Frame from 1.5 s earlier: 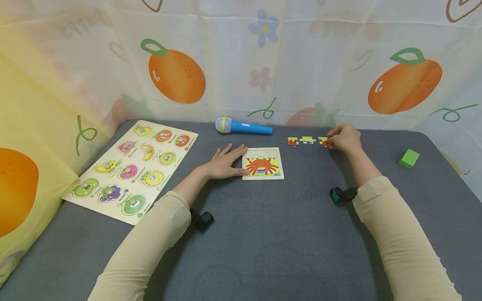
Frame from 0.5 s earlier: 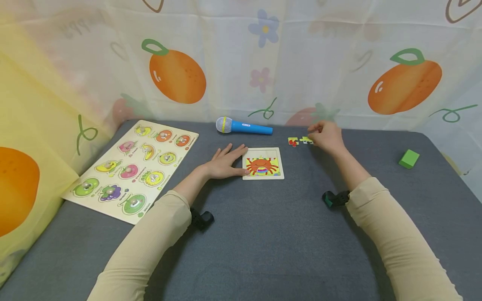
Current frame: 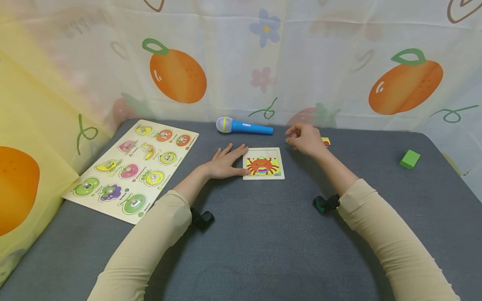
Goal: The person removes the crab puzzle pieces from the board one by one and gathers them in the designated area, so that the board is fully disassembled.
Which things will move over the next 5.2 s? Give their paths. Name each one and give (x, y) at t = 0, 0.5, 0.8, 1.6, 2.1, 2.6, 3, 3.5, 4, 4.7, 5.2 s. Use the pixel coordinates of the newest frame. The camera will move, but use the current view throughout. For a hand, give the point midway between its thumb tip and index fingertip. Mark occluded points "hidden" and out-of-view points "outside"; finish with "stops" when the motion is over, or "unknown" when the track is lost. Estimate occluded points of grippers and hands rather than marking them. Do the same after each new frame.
yellow edge puzzle piece with crab legs: (252, 162) (252, 162) (252, 162) (252, 162) (252, 162) (253, 162) (253, 162) (253, 161) (254, 160) (254, 158) (261, 152)
right hand: (282, 138) (261, 148) (253, 154) (250, 162) (250, 163) (250, 162) (250, 162) (251, 162) (251, 161) (252, 159) (258, 150)

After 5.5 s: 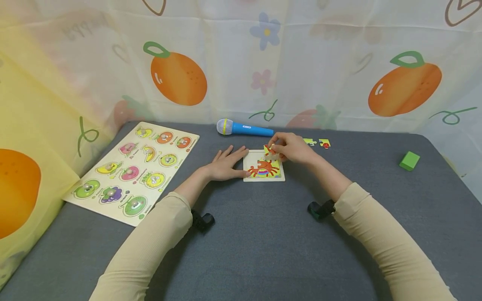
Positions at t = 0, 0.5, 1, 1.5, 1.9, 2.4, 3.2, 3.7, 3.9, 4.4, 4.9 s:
yellow edge puzzle piece with crab legs: (269, 151) (281, 146) (291, 148) (295, 153) stops
right hand: (265, 148) (277, 143) (288, 145) (292, 151) (294, 153) (294, 153) (294, 153) (291, 152) (287, 152) (271, 156) (260, 162)

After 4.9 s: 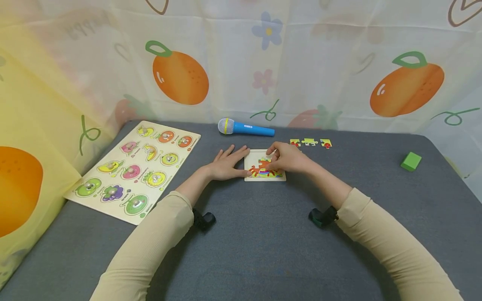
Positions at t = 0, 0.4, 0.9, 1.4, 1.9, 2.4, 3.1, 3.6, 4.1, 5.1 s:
orange crab body puzzle piece: (264, 164) (264, 164) (264, 164) (264, 164) (264, 163) (264, 162) (265, 161) (268, 158) (274, 155) (300, 149)
right hand: (261, 161) (260, 163) (260, 164) (260, 163) (261, 163) (261, 161) (261, 154) (265, 151) (271, 148) (297, 144)

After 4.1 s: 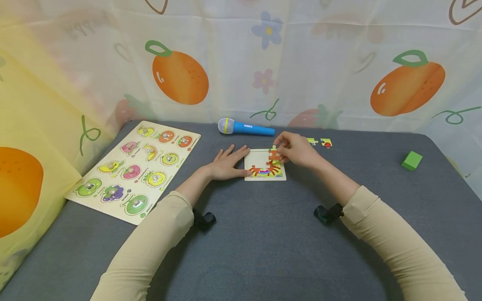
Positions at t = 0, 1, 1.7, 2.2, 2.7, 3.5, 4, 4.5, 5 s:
orange crab body puzzle piece: (274, 155) (300, 149) (313, 152) stops
right hand: (271, 148) (297, 143) (308, 146) (309, 149) (309, 149) (304, 144) (285, 150) (274, 158) (269, 162)

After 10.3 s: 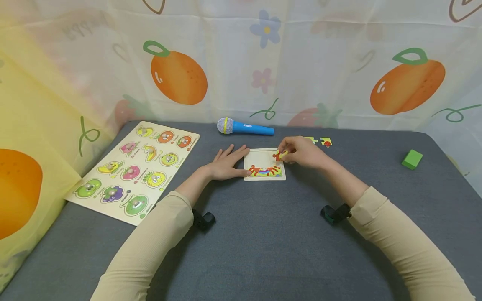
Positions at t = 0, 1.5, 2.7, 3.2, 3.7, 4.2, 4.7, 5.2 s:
yellow edge puzzle piece with crab legs: (279, 156) (323, 143) (326, 150) stops
right hand: (275, 156) (318, 140) (324, 149) (324, 150) (325, 150) (312, 145) (277, 155) (257, 166)

